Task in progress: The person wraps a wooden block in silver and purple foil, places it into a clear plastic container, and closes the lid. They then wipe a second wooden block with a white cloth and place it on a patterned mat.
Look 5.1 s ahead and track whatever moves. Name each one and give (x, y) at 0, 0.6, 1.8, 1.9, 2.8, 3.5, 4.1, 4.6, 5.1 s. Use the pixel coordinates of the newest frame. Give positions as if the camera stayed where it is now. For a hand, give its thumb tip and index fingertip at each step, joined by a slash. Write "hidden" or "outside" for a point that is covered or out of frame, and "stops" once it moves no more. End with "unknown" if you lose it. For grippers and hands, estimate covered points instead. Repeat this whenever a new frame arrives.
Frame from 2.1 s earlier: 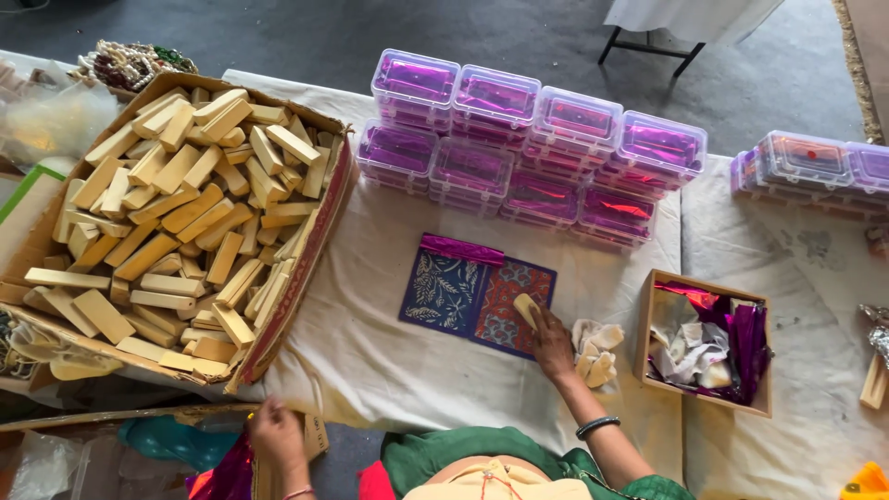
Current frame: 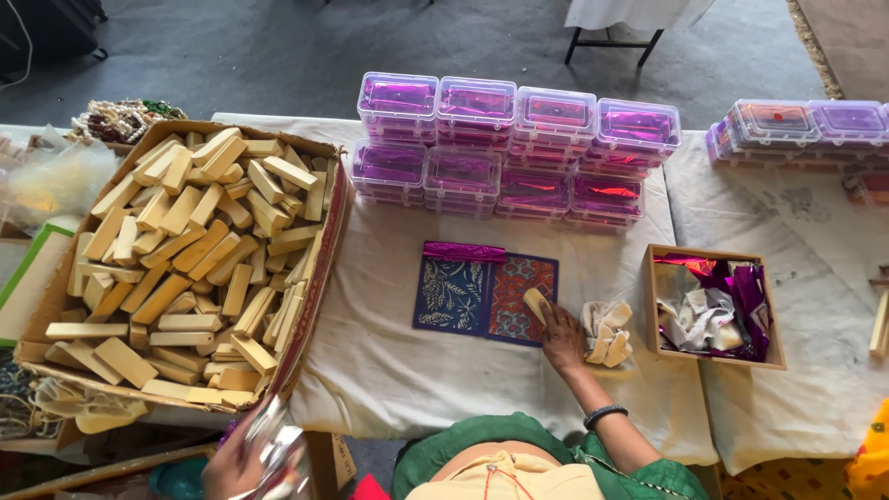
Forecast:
wooden block: (538, 306) (582, 281) stops
silver and purple foil sheet: (274, 447) (498, 331) (527, 327) (527, 327) (511, 317) (511, 324) (520, 301) (518, 308) (517, 313)
left hand: (246, 484)/(254, 458) (503, 299)/(513, 289) (495, 312)/(513, 292) (499, 322)/(528, 295) (511, 281)/(530, 262) (487, 284)/(494, 274) (510, 305)/(509, 279) (510, 348)/(502, 329) (529, 346)/(536, 312)
right hand: (545, 328)/(542, 299) (549, 293)/(541, 281) (564, 343)/(564, 320) (556, 346)/(557, 317) (542, 331)/(536, 313) (548, 322)/(552, 297) (552, 309)/(546, 293) stops

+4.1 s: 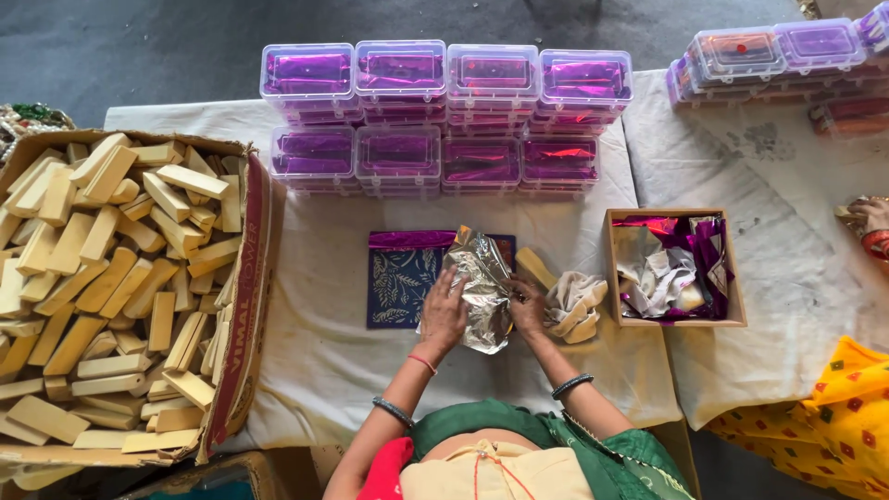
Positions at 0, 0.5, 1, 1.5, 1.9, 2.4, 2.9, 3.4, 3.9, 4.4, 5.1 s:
wooden block: (535, 267) (535, 267) (535, 267) (542, 260) (469, 277) (466, 274) (471, 276) (471, 274) (478, 283) (472, 286) hidden
silver and purple foil sheet: (476, 292) (476, 297) (476, 302) (475, 300) (472, 300) (472, 301) (474, 301) (470, 302) (474, 309) (464, 306) (475, 301)
left hand: (465, 299)/(461, 272) (470, 341)/(461, 321) (490, 334)/(495, 298) (489, 344)/(494, 302) (487, 343)/(493, 304) (487, 345)/(494, 304) (489, 346)/(493, 306) (472, 302)/(471, 282) (458, 288)/(470, 266) (452, 282)/(458, 257) (458, 289)/(462, 284)
right hand: (512, 294)/(503, 278) (514, 293)/(510, 277) (509, 297)/(508, 278) (540, 280)/(555, 259) (480, 288)/(478, 266) (482, 285)/(477, 263) (490, 263)/(491, 247) (491, 267)/(492, 261) (491, 272)/(487, 265) (488, 287)/(482, 277) (515, 283)/(520, 273)

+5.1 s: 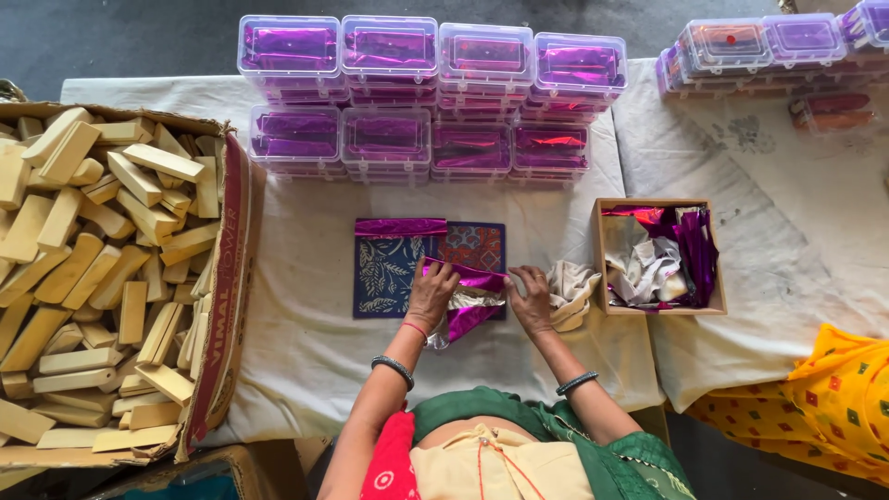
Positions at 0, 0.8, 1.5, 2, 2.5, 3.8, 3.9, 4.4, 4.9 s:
silver and purple foil sheet: (467, 294) (465, 297) (466, 287) (453, 278) (456, 278) (452, 292) (451, 293) (457, 284) (459, 283)
left hand: (449, 282)/(453, 277) (456, 279)/(460, 248) (452, 266)/(461, 248) (469, 312)/(471, 288) (464, 311)/(462, 273) (484, 359)/(492, 333) (484, 360)/(492, 331) (483, 365)/(492, 331) (479, 308)/(474, 294)
right hand: (507, 277)/(512, 267) (480, 286)/(485, 264) (480, 282)/(483, 261) (482, 276)/(485, 254) (481, 278)/(485, 256) (474, 295)/(479, 270) (474, 293)/(478, 270) (486, 257)/(487, 244) (487, 268)/(488, 245)

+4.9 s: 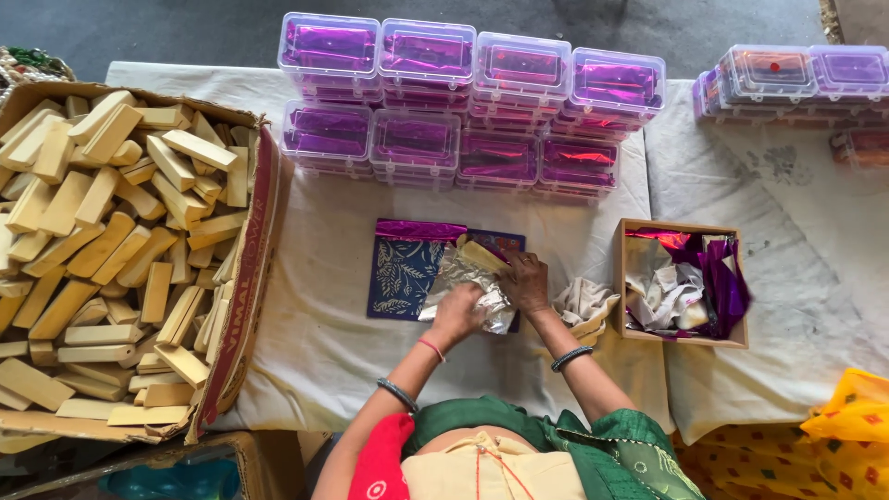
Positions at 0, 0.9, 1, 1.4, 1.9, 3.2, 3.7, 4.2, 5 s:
silver and purple foil sheet: (471, 285) (488, 275) (487, 276) (483, 271) (491, 273) (489, 285) (483, 284) stops
left hand: (489, 312)/(485, 297) (461, 270)/(467, 265) (460, 270)/(467, 264) (468, 262)/(464, 262) (477, 258)/(489, 243) (474, 260)/(481, 255) (471, 284)/(477, 266) (466, 276)/(473, 275) (456, 270)/(463, 273)
right hand: (500, 273)/(502, 249) (522, 277)/(527, 255) (518, 276)/(522, 258) (506, 268)/(515, 252) (508, 272)/(516, 250) (514, 281)/(514, 272) (495, 270)/(493, 256) (494, 270)/(495, 255) (491, 280)/(494, 264)

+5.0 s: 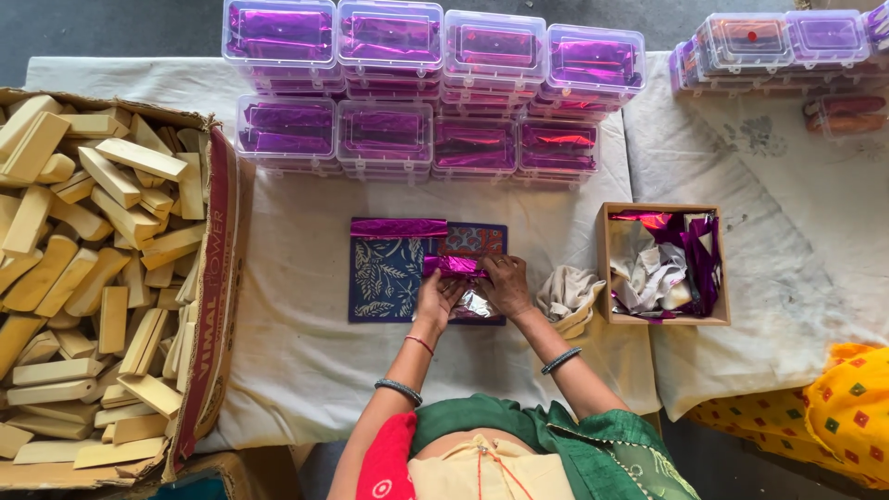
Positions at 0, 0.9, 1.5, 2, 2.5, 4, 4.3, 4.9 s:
silver and purple foil sheet: (463, 281) (459, 283) (450, 286) (448, 286) (444, 291) (457, 298) (469, 302) (462, 299)
left hand: (439, 269)/(446, 270) (421, 268)/(422, 261) (477, 340)/(482, 322) (481, 360)/(492, 328) (481, 360)/(493, 329) (438, 303)/(439, 292) (432, 310)/(439, 300) (433, 311)/(438, 286)
right hand: (476, 280)/(479, 263) (474, 282)/(475, 259) (477, 276)/(479, 261) (470, 279)/(469, 257) (467, 291)/(467, 274) (486, 306)/(476, 291) (510, 315)/(496, 295) (484, 314)/(483, 288)

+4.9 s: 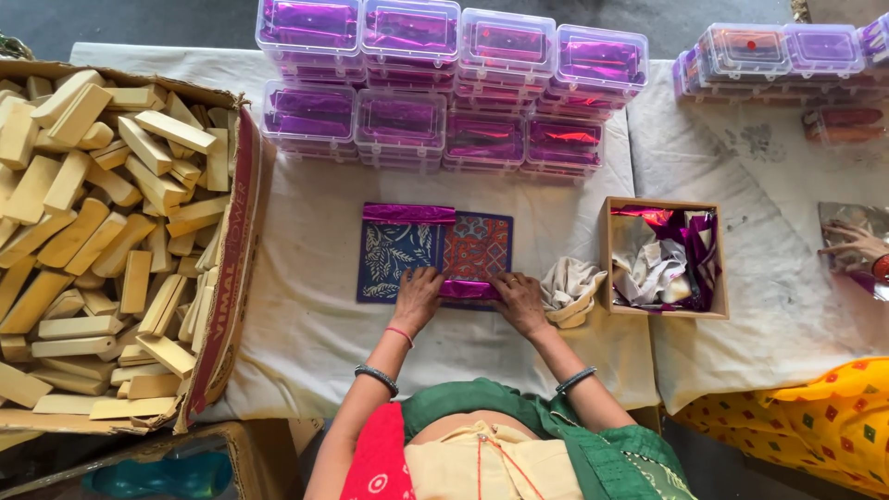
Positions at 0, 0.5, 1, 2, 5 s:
silver and purple foil sheet: (468, 289) (466, 287) (448, 243) (458, 229) (458, 229)
left hand: (440, 300)/(446, 275) (429, 304)/(417, 279) (424, 312)/(420, 285) (432, 330)/(425, 297) unknown
right hand: (489, 303)/(489, 278) (486, 302)/(485, 273) (469, 257)/(468, 234) (554, 295)/(564, 276) (559, 311)/(572, 293)

